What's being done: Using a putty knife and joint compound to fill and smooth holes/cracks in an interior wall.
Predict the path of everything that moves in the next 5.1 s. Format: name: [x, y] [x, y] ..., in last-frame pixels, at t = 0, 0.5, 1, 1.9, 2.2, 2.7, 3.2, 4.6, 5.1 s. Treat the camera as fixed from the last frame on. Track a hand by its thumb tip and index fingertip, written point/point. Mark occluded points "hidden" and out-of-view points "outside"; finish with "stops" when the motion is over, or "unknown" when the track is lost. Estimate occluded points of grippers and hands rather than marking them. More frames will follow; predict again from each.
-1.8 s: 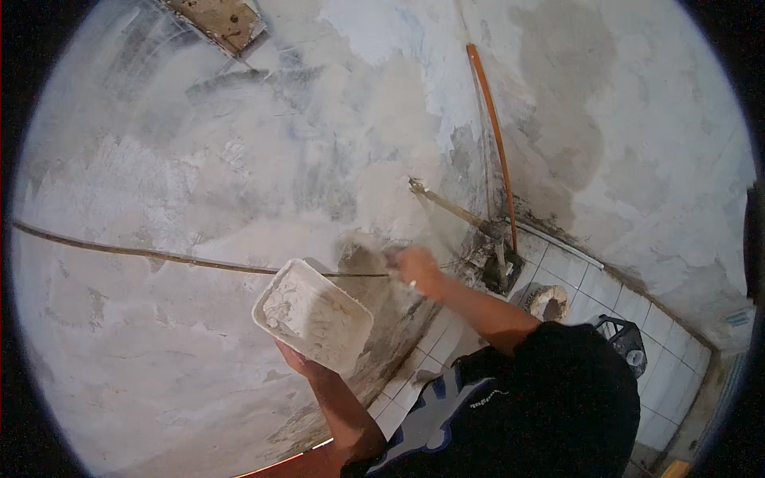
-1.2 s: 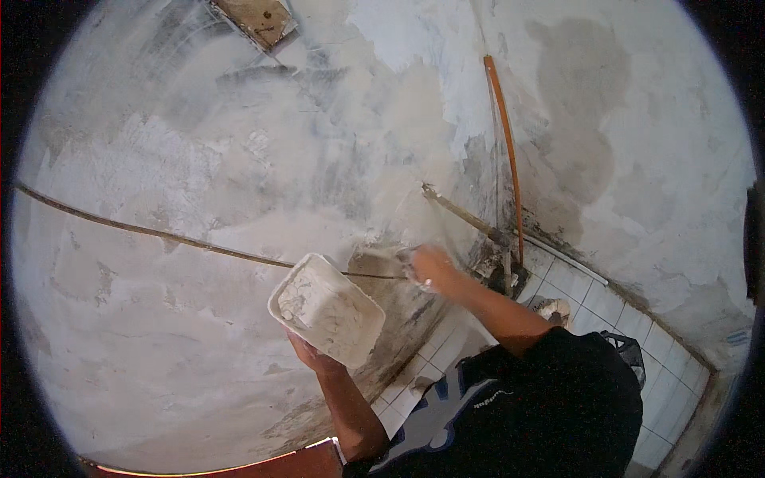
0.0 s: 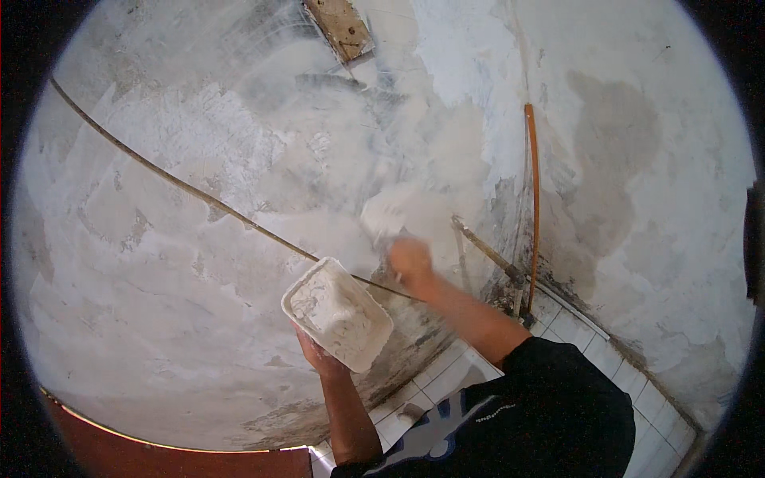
white plastic tub of joint compound: [337, 314] [329, 318] [317, 301] [349, 264] [394, 264] [389, 297] [365, 301] [340, 305] [316, 318]
wide putty knife: [386, 220] [401, 177] [382, 237] [450, 201] [448, 253] [442, 269] [421, 226] [446, 164] [359, 205]
left hand: [297, 327]/[300, 298] [289, 330]/[294, 306] [281, 320]/[281, 289] [305, 273]/[327, 244] [352, 267]/[367, 241] [368, 299]/[365, 268] [326, 313]/[345, 286] [292, 321]/[307, 290] [273, 339]/[284, 306]
right hand: [391, 255]/[396, 255] [404, 200]/[409, 194] [408, 245]/[402, 235] [463, 193]/[456, 192] [445, 257]/[432, 251] [420, 249]/[405, 250] [451, 223]/[443, 219] [461, 170]/[463, 157] [383, 230]/[368, 214]

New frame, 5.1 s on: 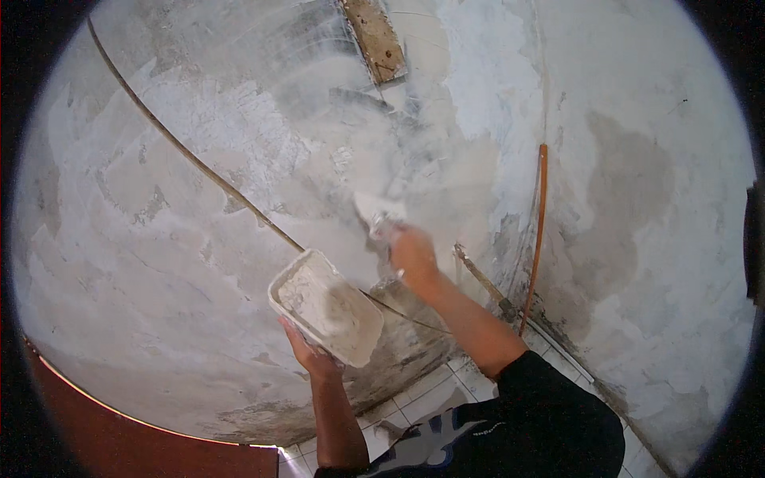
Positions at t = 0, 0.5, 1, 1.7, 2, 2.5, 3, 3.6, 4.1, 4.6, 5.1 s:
white plastic tub of joint compound: [325, 307] [340, 298] [367, 295] [397, 290] [395, 296] [401, 298] [379, 296] [393, 284] [379, 303] [335, 356] [372, 407]
wide putty knife: [378, 215] [462, 161] [459, 222] [469, 238] [483, 217] [468, 259] [436, 269] [439, 273] [444, 311] [387, 369] [408, 401]
left hand: [284, 319]/[297, 292] [308, 312]/[303, 285] [349, 308]/[325, 281] [383, 296]/[359, 279] [383, 304]/[363, 285] [382, 302]/[370, 286] [349, 298]/[359, 285] [364, 282]/[370, 272] [346, 301]/[360, 288] [300, 359]/[320, 337] [339, 409]/[356, 387]
right hand: [395, 240]/[384, 223] [473, 173]/[472, 160] [465, 230]/[463, 218] [470, 252]/[470, 245] [482, 228]/[489, 217] [461, 274]/[463, 274] [454, 277]/[449, 266] [443, 286]/[443, 280] [445, 324]/[447, 312] [399, 375]/[404, 373] [418, 415]/[423, 409]

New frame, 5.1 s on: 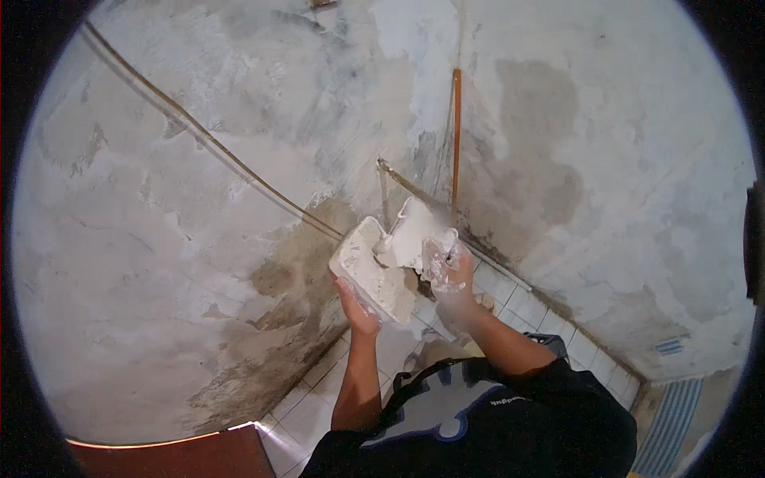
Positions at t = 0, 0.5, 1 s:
white plastic tub of joint compound: [372, 270] [419, 215] [415, 163]
wide putty knife: [414, 237] [474, 161] [428, 115]
left hand: [338, 280]/[347, 257] [389, 217]/[396, 204] [397, 160]/[391, 160]
right hand: [430, 246]/[429, 244] [488, 164]/[481, 160] [437, 105]/[434, 106]

